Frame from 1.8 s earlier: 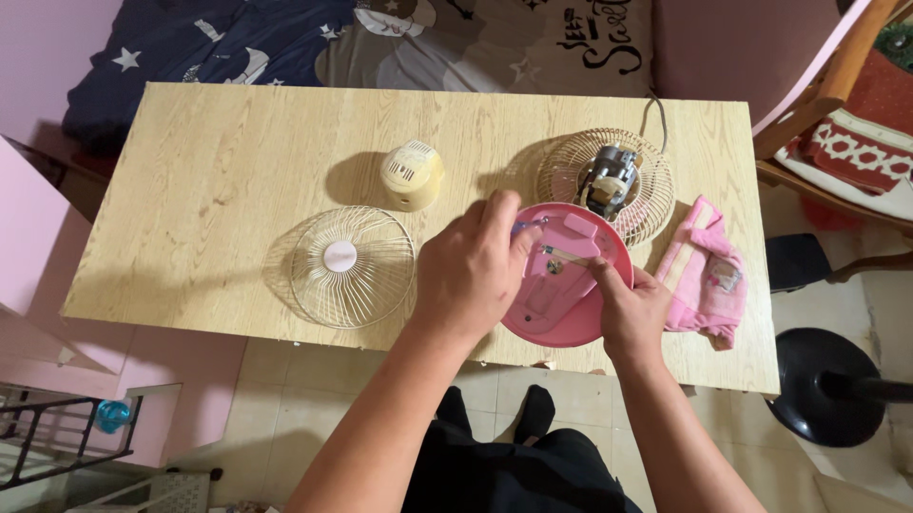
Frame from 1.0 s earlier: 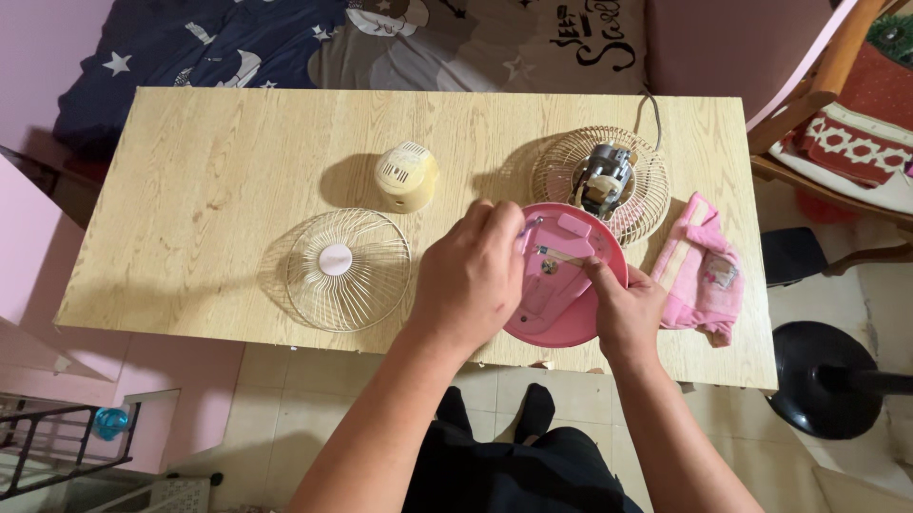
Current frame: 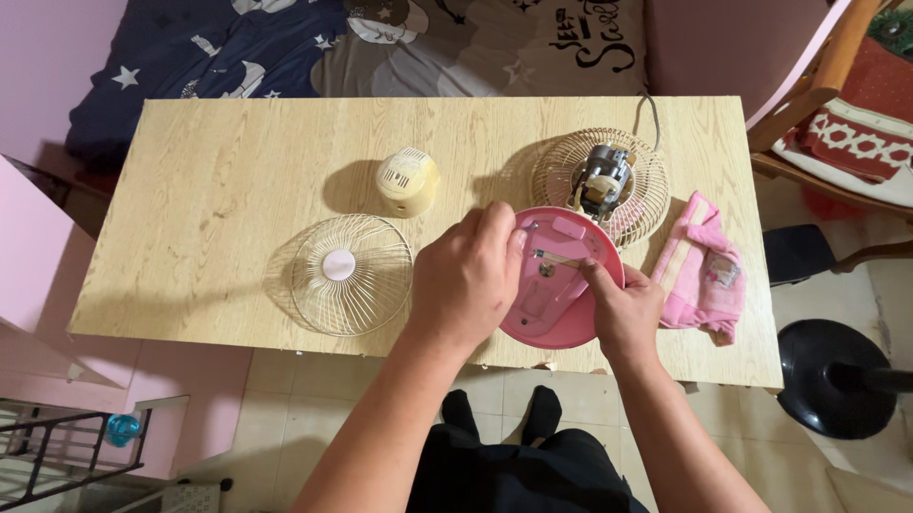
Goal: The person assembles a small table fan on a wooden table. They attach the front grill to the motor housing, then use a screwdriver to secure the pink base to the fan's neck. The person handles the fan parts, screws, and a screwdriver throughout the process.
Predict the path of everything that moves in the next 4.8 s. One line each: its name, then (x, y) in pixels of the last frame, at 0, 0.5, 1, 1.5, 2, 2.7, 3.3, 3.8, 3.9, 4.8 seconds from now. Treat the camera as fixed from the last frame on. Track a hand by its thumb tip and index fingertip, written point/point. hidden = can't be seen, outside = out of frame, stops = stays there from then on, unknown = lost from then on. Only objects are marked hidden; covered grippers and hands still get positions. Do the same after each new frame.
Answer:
blue-handled screwdriver: (521, 228) (508, 230) (472, 216) (440, 258) (450, 240) (434, 268) (413, 305) (493, 336) (495, 338) (526, 327)
left hand: (522, 231)/(506, 229) (524, 229)/(506, 216) (488, 218)/(484, 216) (529, 230)/(530, 226) (464, 233)/(458, 233) (444, 262)/(444, 265) (444, 309)/(431, 292) (506, 347)/(497, 325) (507, 345)/(498, 325) (512, 350)/(519, 333)
right hand: (590, 262)/(585, 263) (592, 261)/(585, 263) (592, 261)/(584, 263) (590, 261)/(584, 265) (597, 261)/(589, 265) (605, 263)/(600, 259) (606, 254)/(597, 253) stops

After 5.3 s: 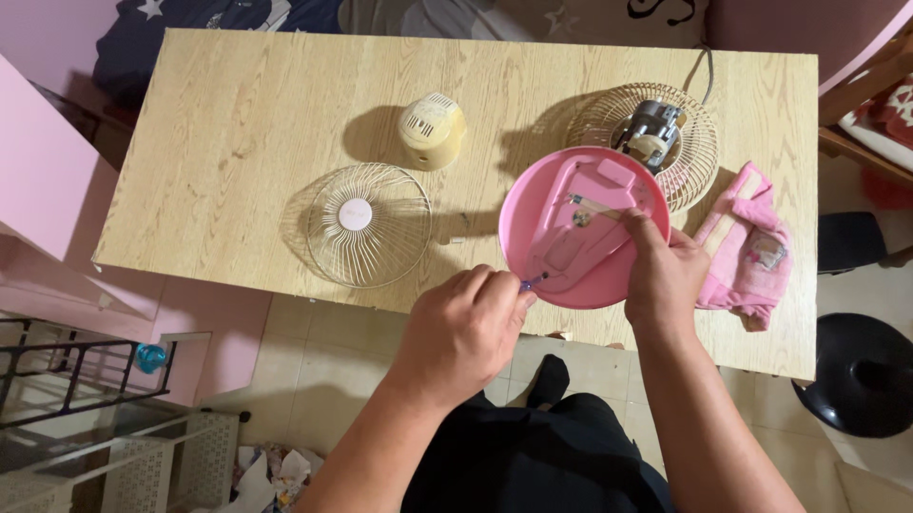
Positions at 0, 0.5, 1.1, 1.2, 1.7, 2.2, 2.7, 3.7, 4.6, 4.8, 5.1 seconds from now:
blue-handled screwdriver: (528, 285) (531, 277) (529, 277) (528, 277) (528, 277) (528, 276) (523, 273) (513, 267) (431, 312) stops
left hand: (530, 299)/(516, 292) (529, 281)/(513, 274) (530, 291)/(522, 273) (534, 288)/(514, 263) (531, 282)/(533, 265) (528, 286)/(519, 247) (532, 279)/(526, 269) (520, 265)/(517, 238) (536, 276)/(525, 269) (534, 272)/(523, 270) (536, 266)/(523, 266)

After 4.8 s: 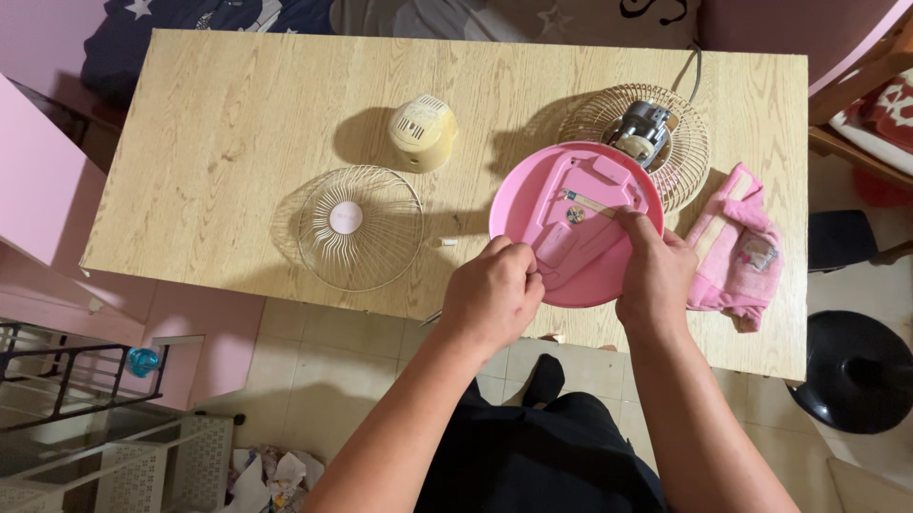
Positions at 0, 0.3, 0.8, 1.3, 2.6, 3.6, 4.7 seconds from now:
round pink fan base: (576, 224) (576, 223) (572, 230) (572, 237) (558, 232) (533, 231) (445, 172)
blue-handled screwdriver: (434, 316) (436, 319) (443, 248) (405, 288) (463, 282) hidden (459, 262)
fan body with motor, rear grill and white stand: (636, 141) (633, 139) (632, 141) (629, 142) (627, 148) (625, 158) (615, 172)
left hand: (538, 276)/(526, 274) (540, 270)/(526, 270) (457, 245)/(453, 242) (455, 232)/(453, 236) (582, 265)/(523, 193) (555, 259)/(527, 205) (421, 169)/(450, 165)
right hand: (631, 209)/(620, 213) (631, 210)/(620, 213) (632, 218)/(619, 219) (630, 224)/(617, 223) (627, 219)/(594, 235) (659, 219)/(589, 220) (592, 245)/(597, 238)

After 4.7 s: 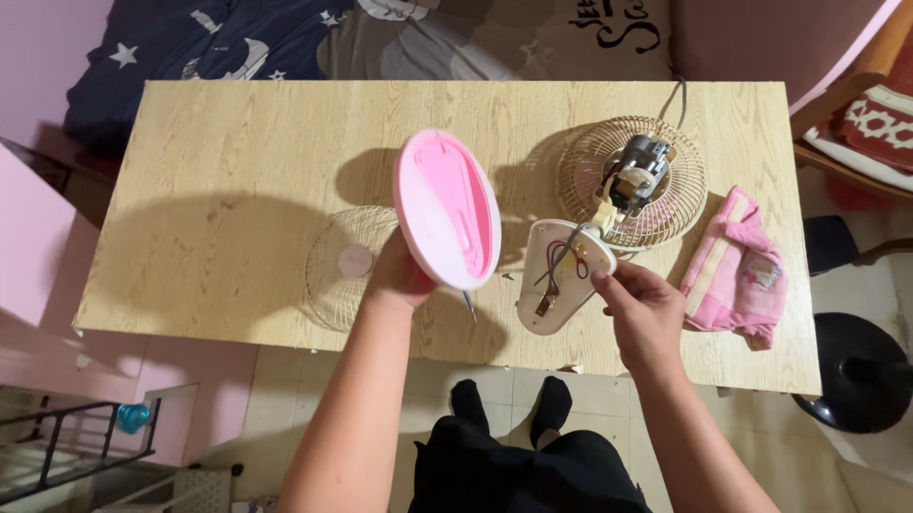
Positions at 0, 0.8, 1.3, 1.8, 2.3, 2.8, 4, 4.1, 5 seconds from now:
round pink fan base: (448, 209) (488, 171) (487, 174) (490, 177) (500, 180) stops
blue-handled screwdriver: (466, 298) (501, 221) (484, 224) (480, 246) (487, 284) (497, 339) (549, 289) (553, 294) (490, 294)
left hand: (423, 208)/(452, 201) (450, 156)/(489, 153) (446, 181)/(472, 181) (472, 188)/(475, 200) (546, 242)/(540, 245) (573, 271)/(561, 276) (556, 289)/(548, 276) (557, 295)/(551, 279) (519, 296)/(511, 268)
right hand: (599, 275)/(602, 266) (626, 284)/(627, 277) (628, 282)/(627, 275) (628, 274)/(625, 270) (627, 265)/(624, 261) (624, 262)/(621, 260) (642, 267)/(607, 260) (639, 272)/(587, 261) (573, 296)/(555, 287)

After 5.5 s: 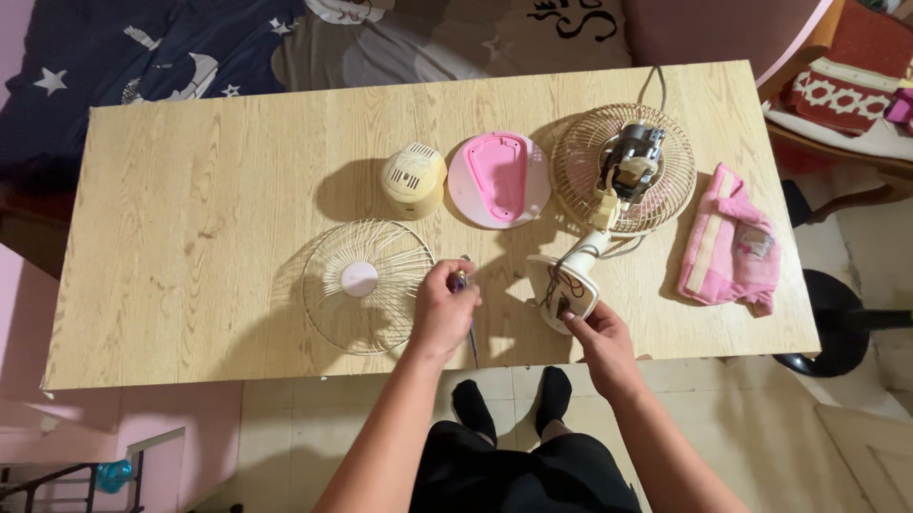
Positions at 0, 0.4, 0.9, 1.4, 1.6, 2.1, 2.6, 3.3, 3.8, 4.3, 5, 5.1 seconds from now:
round pink fan base: (498, 180) (498, 180) (498, 180) (494, 180) (493, 181) (494, 182) (487, 231) (587, 285) (558, 277) (554, 281) (604, 283) (602, 291)
blue-handled screwdriver: (464, 295) (470, 286) (480, 274) (489, 285) (493, 290) (506, 305) stops
fan body with motor, rear grill and white stand: (616, 197) (616, 200) (609, 195) (609, 196) (607, 194) (614, 199) (615, 200) (628, 192) (622, 190) (620, 190) (637, 189) (637, 188)
left hand: (475, 290)/(473, 272) (475, 257)/(455, 247) (484, 250)/(466, 240) (487, 198)/(445, 204) (482, 202)/(445, 208) (471, 192)/(432, 194) (473, 252)/(447, 240) (607, 335)/(605, 327) (573, 319)/(551, 282) (574, 329)/(545, 283) (621, 335)/(595, 286) (617, 323)/(589, 284)
right hand: (567, 315)/(563, 300) (563, 315)/(589, 279) (559, 316)/(560, 300) (571, 311)/(566, 302) (579, 313)/(573, 304) (587, 307)/(576, 303) (597, 285)/(578, 289) (603, 284)/(585, 277) (594, 267)/(564, 265) (568, 270)/(552, 275) (630, 257)/(582, 238) (624, 259)/(580, 239)

